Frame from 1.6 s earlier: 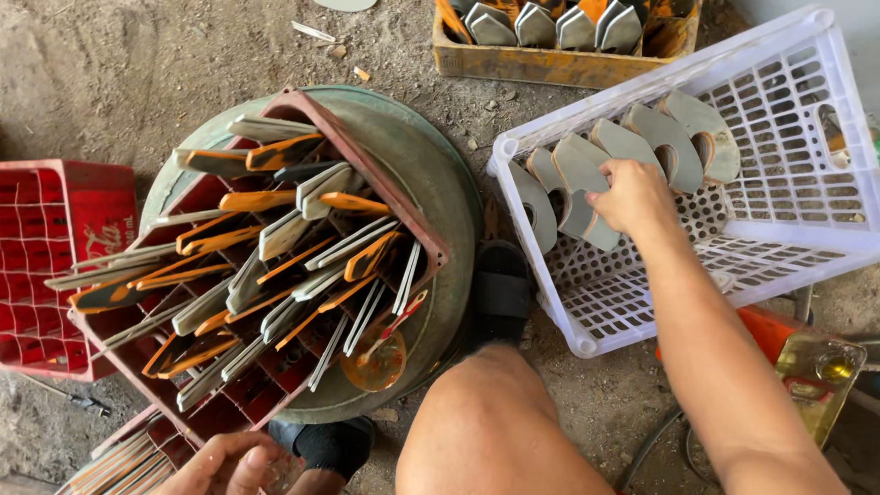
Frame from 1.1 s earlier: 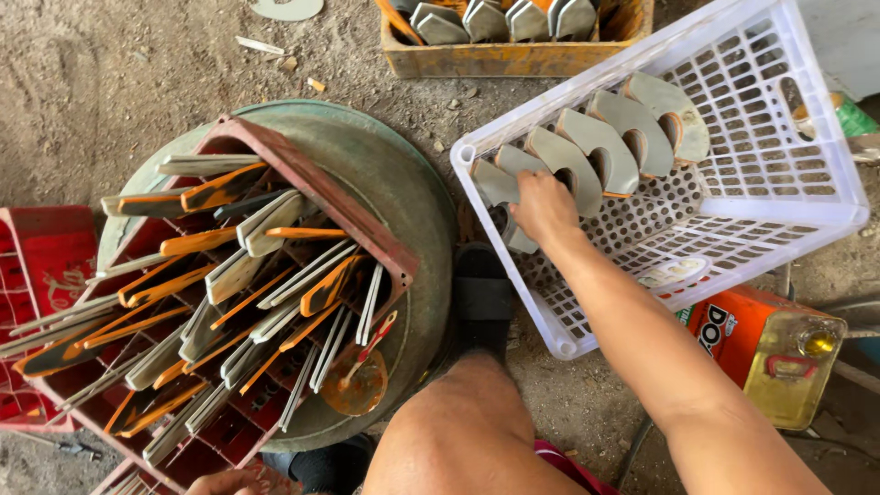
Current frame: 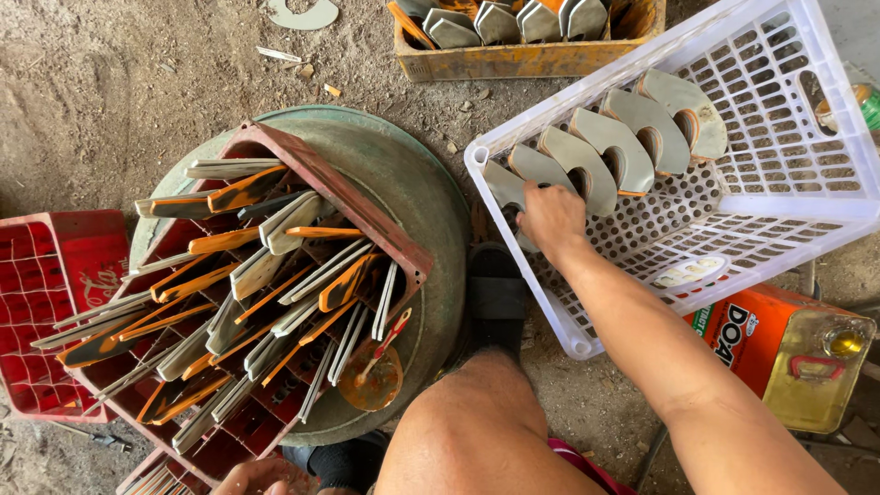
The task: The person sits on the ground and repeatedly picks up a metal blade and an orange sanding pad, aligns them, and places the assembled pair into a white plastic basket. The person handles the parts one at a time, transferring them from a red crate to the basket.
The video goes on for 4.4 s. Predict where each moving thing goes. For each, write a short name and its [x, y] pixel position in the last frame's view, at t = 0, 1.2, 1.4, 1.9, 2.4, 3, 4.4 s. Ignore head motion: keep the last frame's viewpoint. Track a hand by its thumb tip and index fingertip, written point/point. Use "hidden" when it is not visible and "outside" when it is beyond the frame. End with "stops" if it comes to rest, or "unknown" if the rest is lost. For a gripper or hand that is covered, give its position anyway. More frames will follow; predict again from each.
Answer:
grey and orange layered curved stack: [542, 175] [433, 294] stops
orange curved pad: hidden [267, 358] [267, 358] [267, 358] [267, 358] [269, 370] outside
grey curved blade: hidden [296, 379] [296, 379] [296, 379] [296, 379] [296, 379] [287, 397]
left hand: [275, 457]/[269, 453] outside outside outside outside outside outside
right hand: [520, 218]/[536, 198] [263, 176]/[296, 158] [150, 346]/[159, 310] [210, 428]/[207, 413] [258, 383]/[247, 362] [257, 404]/[246, 391] [280, 399]/[269, 420]

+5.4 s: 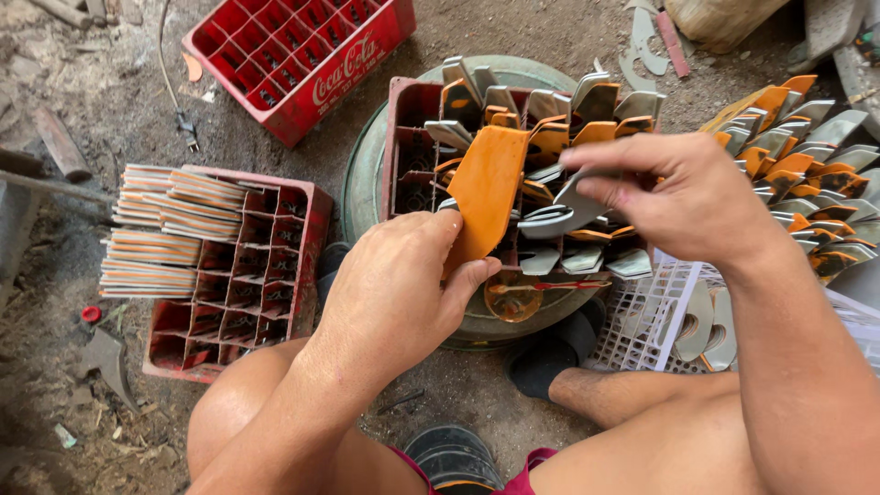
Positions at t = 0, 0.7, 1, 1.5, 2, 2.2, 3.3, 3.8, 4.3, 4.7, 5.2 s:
orange curved pad: [485, 193] [537, 182] [551, 184] [575, 187] [572, 188] [546, 165] [497, 180] [557, 207] [556, 209] [560, 230] [554, 233]
grey curved blade: [567, 209] [592, 232] [573, 215] [552, 191] [564, 188] [515, 170] [637, 172] [571, 209] [567, 211] [571, 231] [565, 232]
left hand: [491, 267]/[450, 257] [579, 275]/[534, 263] [598, 296]/[547, 261] [569, 306]/[573, 254] [562, 285]/[533, 220] [528, 211]/[524, 201] [528, 205]/[533, 187] [559, 233]/[563, 217] [565, 238]/[568, 224] [567, 254]/[570, 248] [563, 251]/[569, 246]
right hand: [584, 195]/[572, 166] [593, 145]/[617, 157] [588, 132]/[603, 162] [597, 158]/[558, 112] [594, 135]/[584, 98] [629, 97]/[604, 70] [651, 134]/[642, 39] [584, 190]/[563, 102] [576, 186]/[565, 94] [560, 242]/[570, 94] [558, 239]/[558, 99]

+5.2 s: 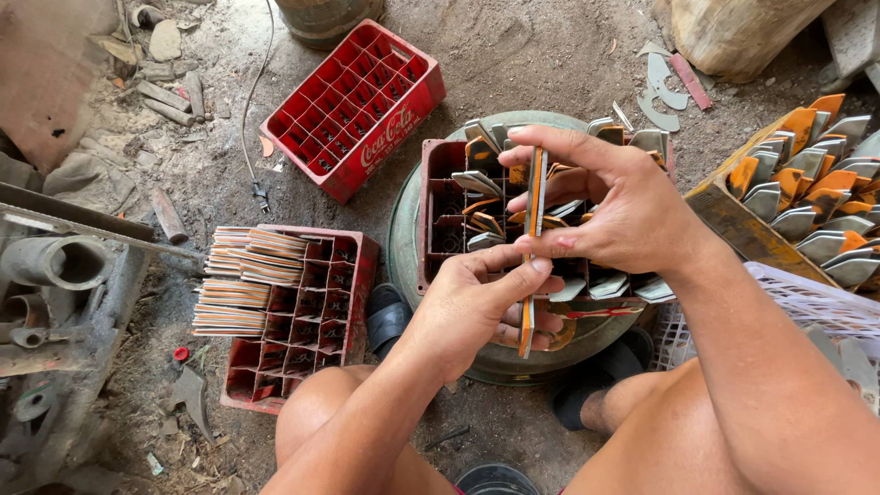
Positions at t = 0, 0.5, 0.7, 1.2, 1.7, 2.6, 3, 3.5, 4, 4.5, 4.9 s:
orange curved pad: [531, 247] [526, 233] [524, 235] [531, 245] [559, 257] [546, 237] [548, 231] [545, 236] [536, 247] [545, 243] [394, 198]
grey curved blade: [538, 245] [537, 233] [532, 235] [541, 245] [565, 258] hidden hidden [556, 236] [543, 247] [463, 220] [399, 198]
left hand: [540, 262]/[552, 259] [531, 252]/[540, 245] [532, 250]/[541, 247] [501, 225]/[542, 264] [533, 251]/[553, 307] [481, 240]/[546, 287] [511, 233]/[545, 257] [541, 246]/[561, 247] [538, 261]/[554, 263] [563, 304]/[554, 295] [423, 208]/[423, 209]
right hand: [531, 250]/[517, 139] [531, 224]/[515, 115] [522, 204]/[508, 116] [538, 194]/[527, 106] [614, 88]/[571, 184] [663, 82]/[556, 176] [638, 73]/[543, 163] [545, 168]/[520, 160] [524, 209]/[507, 178] [597, 117]/[549, 209] [588, 310]/[561, 275]

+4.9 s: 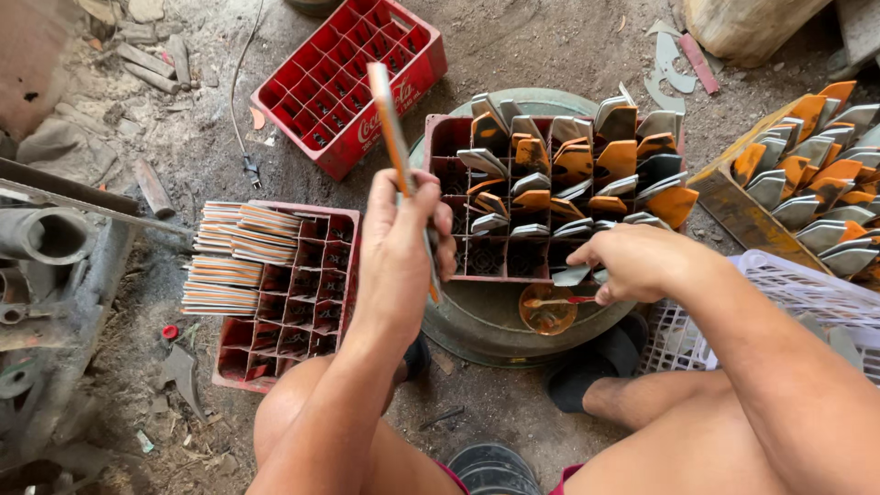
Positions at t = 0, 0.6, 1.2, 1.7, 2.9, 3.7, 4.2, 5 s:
orange curved pad: [403, 172] [428, 173] [460, 203] [471, 193] [545, 147] [542, 217] [537, 223] [530, 225]
grey curved blade: [408, 172] [434, 173] [473, 203] [478, 193] [554, 147] [552, 215] [544, 220] [537, 223]
grey curved blade: [572, 274] [578, 236] [591, 201] [608, 198] [502, 199] [508, 211] [520, 221] [518, 223]
left hand: [433, 183]/[432, 185] [439, 186]/[453, 173] [481, 201]/[507, 190] [482, 206]/[466, 178] [502, 232]/[505, 224] [513, 236]/[505, 182] [528, 238]/[534, 205] [526, 239]/[536, 219]
right hand: [593, 296]/[566, 261] [574, 214]/[564, 200] [604, 134]/[576, 151] [583, 154]/[592, 131] [536, 167]/[512, 116] [541, 185]/[521, 127] [534, 185]/[517, 131] [532, 185]/[513, 138]

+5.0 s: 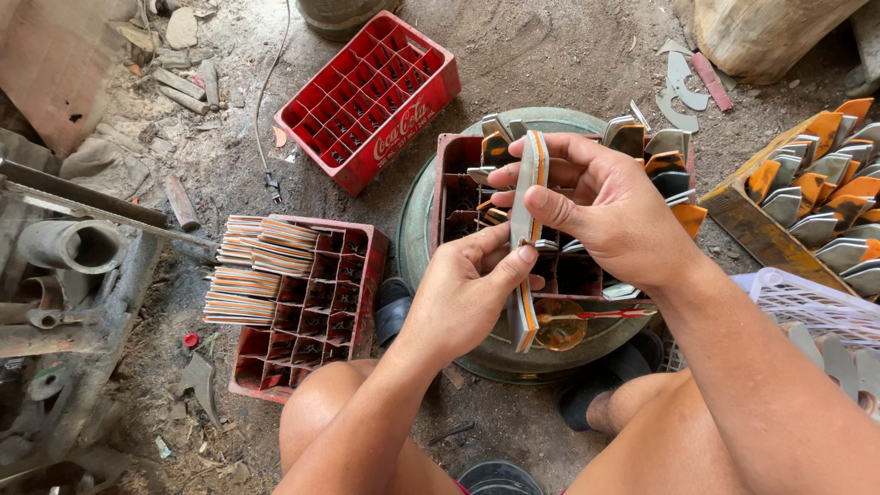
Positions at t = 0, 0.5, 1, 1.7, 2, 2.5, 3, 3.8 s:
orange curved pad: [531, 237] [525, 242] [546, 243] [552, 238] [545, 246] [549, 240] [550, 242] [556, 258]
grey curved blade: [538, 234] [531, 242] [553, 243] [558, 238] [552, 247] [557, 238] [559, 240] [563, 255]
grey curved blade: [521, 234] [518, 242] [539, 243] [543, 238] [537, 246] [539, 240] [541, 242] [548, 255]
left hand: [528, 250]/[538, 229] [528, 250]/[542, 246] [547, 281]/[559, 276] [530, 259]/[554, 267] [512, 230]/[545, 284] [506, 230]/[542, 282] [509, 231]/[543, 285] [519, 239]/[549, 289]
right hand: [531, 197]/[513, 151] [520, 224]/[516, 132] [531, 246]/[531, 134] [532, 241]/[535, 122] [525, 246]/[525, 132] [546, 199]/[525, 152] [560, 191]/[530, 155] [602, 86]/[570, 184]

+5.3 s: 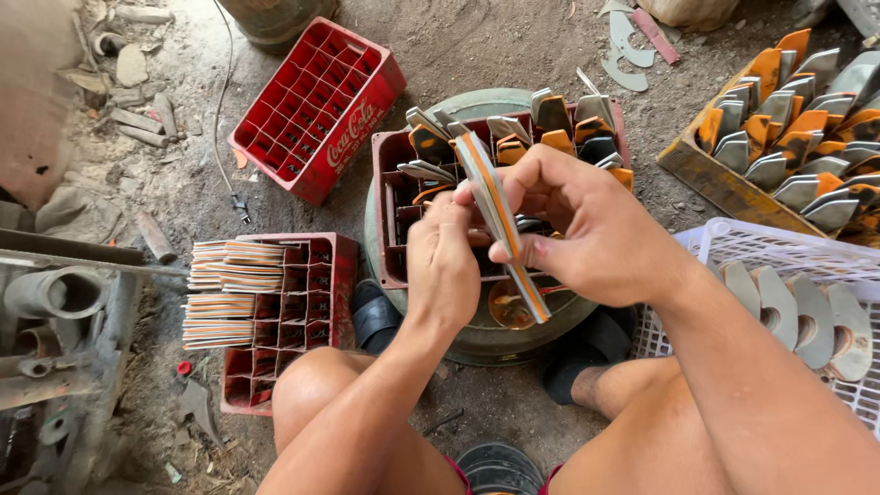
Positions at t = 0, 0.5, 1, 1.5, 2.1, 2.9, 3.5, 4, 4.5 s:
orange curved pad: [499, 224] [464, 273] [821, 255] [726, 299] [744, 304] [766, 304] [766, 304] hidden hidden
grey curved blade: [506, 221] [471, 271] [838, 240] [729, 296] [746, 303] [766, 304] [766, 304] hidden hidden
grey curved blade: [491, 227] [458, 276] [815, 257] [726, 299] [744, 304] [766, 304] [766, 304] hidden hidden
left hand: [451, 189]/[496, 198] [329, 133]/[417, 208] [375, 162]/[410, 206] [514, 184]/[495, 217] [538, 200]/[516, 218] [462, 260]/[446, 257] [435, 287]/[422, 263] stops
right hand: [502, 250]/[509, 211] [478, 291]/[474, 258] [836, 266]/[859, 231] [720, 324]/[744, 314] [701, 317]/[723, 301] [796, 271]/[817, 269] [633, 190]/[628, 176] [585, 225]/[566, 216] [587, 222]/[565, 217]

